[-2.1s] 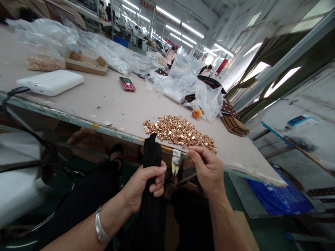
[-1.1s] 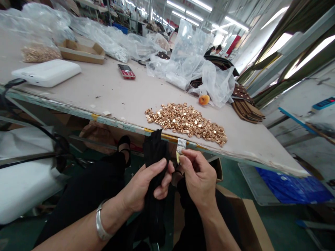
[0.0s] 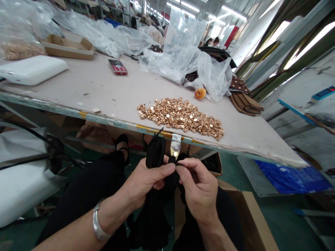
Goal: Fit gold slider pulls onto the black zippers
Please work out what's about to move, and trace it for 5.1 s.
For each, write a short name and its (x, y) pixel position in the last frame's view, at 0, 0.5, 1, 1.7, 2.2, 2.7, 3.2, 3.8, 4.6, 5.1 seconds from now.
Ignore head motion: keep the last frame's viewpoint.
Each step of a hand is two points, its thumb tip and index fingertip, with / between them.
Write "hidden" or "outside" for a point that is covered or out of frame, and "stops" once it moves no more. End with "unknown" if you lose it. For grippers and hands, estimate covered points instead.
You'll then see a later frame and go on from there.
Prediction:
bundle of black zippers: (155, 174) (153, 170) (154, 165) (155, 162) (155, 163) (155, 166) (152, 169) stops
small bunch of black zippers: (172, 174) (173, 175) (173, 170) (172, 169) (173, 166) (175, 152) (189, 153) (186, 176) (178, 180) (177, 181)
gold slider pull: hidden hidden hidden hidden hidden hidden (182, 128) (176, 162) (175, 157) (174, 156)
left hand: (177, 164)/(168, 165) (175, 160)/(165, 165) (176, 159)/(166, 161) (177, 154)/(168, 157) (177, 151)/(168, 161) (181, 156)/(172, 161) (173, 158)/(167, 166) (174, 164)/(168, 168) (177, 161)/(170, 164) (175, 160)/(173, 160)
right hand: (178, 168)/(177, 165) (180, 160)/(185, 171) (178, 159)/(185, 167) (177, 154)/(183, 164) (178, 147)/(181, 158) (191, 115)/(192, 126) (181, 129)/(184, 130) (178, 155)/(180, 154) (178, 156)/(174, 155) (178, 158)/(174, 152)

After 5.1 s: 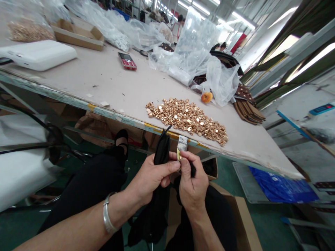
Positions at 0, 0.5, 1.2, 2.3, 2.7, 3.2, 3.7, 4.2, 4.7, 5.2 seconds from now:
bundle of black zippers: (159, 171) (163, 175) (158, 172) (162, 163) (163, 163) (162, 162) (161, 161) (163, 165) (158, 165) (155, 169)
small bunch of black zippers: (183, 183) (193, 185) (190, 190) (184, 190) (184, 189) (187, 185) (187, 175) (185, 165) (196, 159) (195, 178)
gold slider pull: hidden hidden hidden (178, 202) (179, 199) (186, 193) hidden hidden hidden hidden
gold slider pull: hidden hidden hidden hidden hidden hidden hidden hidden (190, 131) (183, 158)
left hand: (183, 162)/(179, 161) (190, 181)/(177, 179) (182, 163)/(175, 169) (181, 163)/(172, 163) (184, 162)/(175, 163) (186, 156)/(175, 161) (185, 150)/(173, 159) (189, 163)/(180, 163) (180, 157)/(174, 162) (177, 160)/(172, 165)
right hand: (185, 160)/(181, 154) (178, 160)/(181, 162) (183, 171)/(181, 171) (184, 162)/(189, 171) (184, 159)/(188, 169) (187, 154)/(187, 165) (186, 140)/(187, 149) (195, 126)/(194, 136) (192, 132)/(192, 133) (186, 157)/(186, 156)

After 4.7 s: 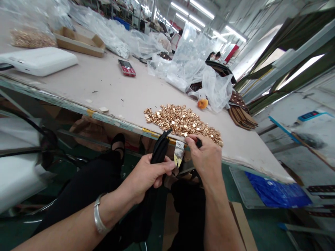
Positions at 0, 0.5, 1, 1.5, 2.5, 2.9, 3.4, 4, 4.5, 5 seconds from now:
bundle of black zippers: (155, 171) (153, 174) (151, 174) (154, 176) (160, 180) (158, 174) (160, 170) (161, 168) stops
small bunch of black zippers: (193, 164) (192, 184) (182, 187) (188, 190) (189, 194) (181, 197) (180, 194) (180, 191) stops
gold slider pull: hidden hidden hidden hidden hidden (179, 208) (176, 205) (176, 201) stops
gold slider pull: (186, 137) (180, 163) (173, 165) (175, 164) (180, 161) stops
left hand: (177, 162)/(171, 168) (174, 166)/(169, 171) (159, 147)/(169, 169) (174, 165)/(171, 173) (180, 169)/(171, 177) (178, 167)/(170, 173) (179, 169)/(169, 169) (180, 166)/(172, 167) (179, 166)/(171, 169) (178, 168)/(171, 170)
right hand: (189, 138)/(189, 139) (183, 163)/(182, 162) (176, 162)/(175, 164) (184, 164)/(185, 169) (180, 175)/(181, 172) (185, 169)/(187, 179) (181, 167)/(186, 176) stops

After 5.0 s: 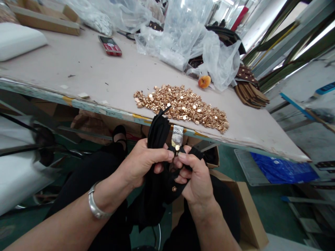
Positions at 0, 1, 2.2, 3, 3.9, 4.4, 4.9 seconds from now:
bundle of black zippers: (155, 155) (155, 155) (157, 152) (156, 151) (155, 158) (148, 159) (145, 160)
small bunch of black zippers: (178, 178) (177, 179) (177, 178) (181, 177) (183, 145) (188, 146) (195, 151)
left hand: (175, 155)/(168, 158) (173, 155)/(167, 157) (176, 152)/(168, 154) (180, 149)/(170, 151) (181, 147)/(169, 156) (171, 149)/(164, 157) (167, 146)/(167, 153)
right hand: (180, 154)/(186, 160) (179, 154)/(186, 158) (179, 153)/(186, 160) (178, 149)/(183, 159) (193, 101)/(192, 115) (178, 118)/(180, 115) (180, 128)/(180, 121)

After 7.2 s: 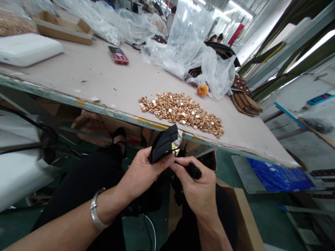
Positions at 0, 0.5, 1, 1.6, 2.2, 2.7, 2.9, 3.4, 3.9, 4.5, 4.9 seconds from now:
bundle of black zippers: (154, 164) (156, 165) (154, 158) (157, 154) (156, 155) (157, 153) (156, 153) (157, 154) (158, 159) (152, 161) (152, 164)
small bunch of black zippers: (186, 180) (185, 181) (180, 186) (180, 183) (179, 183) (179, 180) (183, 178) (183, 166) (182, 151) (173, 155) (180, 162)
gold slider pull: hidden hidden (175, 198) (175, 194) (174, 193) (174, 190) (180, 189) hidden hidden hidden hidden
left hand: (177, 158)/(169, 160) (177, 157)/(166, 167) (173, 154)/(165, 161) (176, 154)/(170, 157) (177, 155)/(171, 158) (179, 151)/(172, 155) (179, 149)/(170, 156) (177, 142)/(165, 155) (182, 152)/(170, 157) (174, 157)/(166, 158) (172, 167)/(165, 164)
right hand: (173, 163)/(174, 165) (175, 161)/(177, 162) (179, 158)/(186, 165) (178, 155)/(184, 162) (179, 154)/(183, 162) (178, 151)/(182, 159) (180, 149)/(181, 158) (180, 133)/(182, 143) (178, 119)/(182, 123) (177, 125)/(176, 126) (175, 137)/(173, 136)

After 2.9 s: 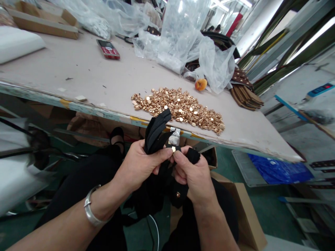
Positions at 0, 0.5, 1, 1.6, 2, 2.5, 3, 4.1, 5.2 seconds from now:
bundle of black zippers: (151, 155) (152, 156) (153, 161) (147, 164) (147, 167) (138, 164) (143, 170) (152, 171) (151, 159)
small bunch of black zippers: (181, 181) (181, 168) (179, 152) (170, 155) (177, 165) (178, 182) (179, 173) (184, 185) (179, 191)
gold slider pull: (173, 149) (173, 149) hidden hidden hidden hidden hidden hidden (176, 205)
gold slider pull: hidden hidden hidden hidden hidden (169, 157) hidden (174, 149) (174, 149)
left hand: (176, 149)/(166, 157) (173, 142)/(161, 156) (179, 153)/(167, 159) (171, 159)/(162, 160) (169, 170)/(161, 167) (160, 155)/(157, 162) (167, 167)/(162, 166) (175, 160)/(167, 165) (173, 156)/(162, 154)
right hand: (176, 150)/(179, 159) (176, 132)/(179, 143) (173, 117)/(178, 121) (173, 123)/(172, 125) (170, 137)/(168, 136) (169, 160)/(171, 159) (169, 150)/(172, 147) (175, 166)/(175, 165) (175, 157)/(180, 166)

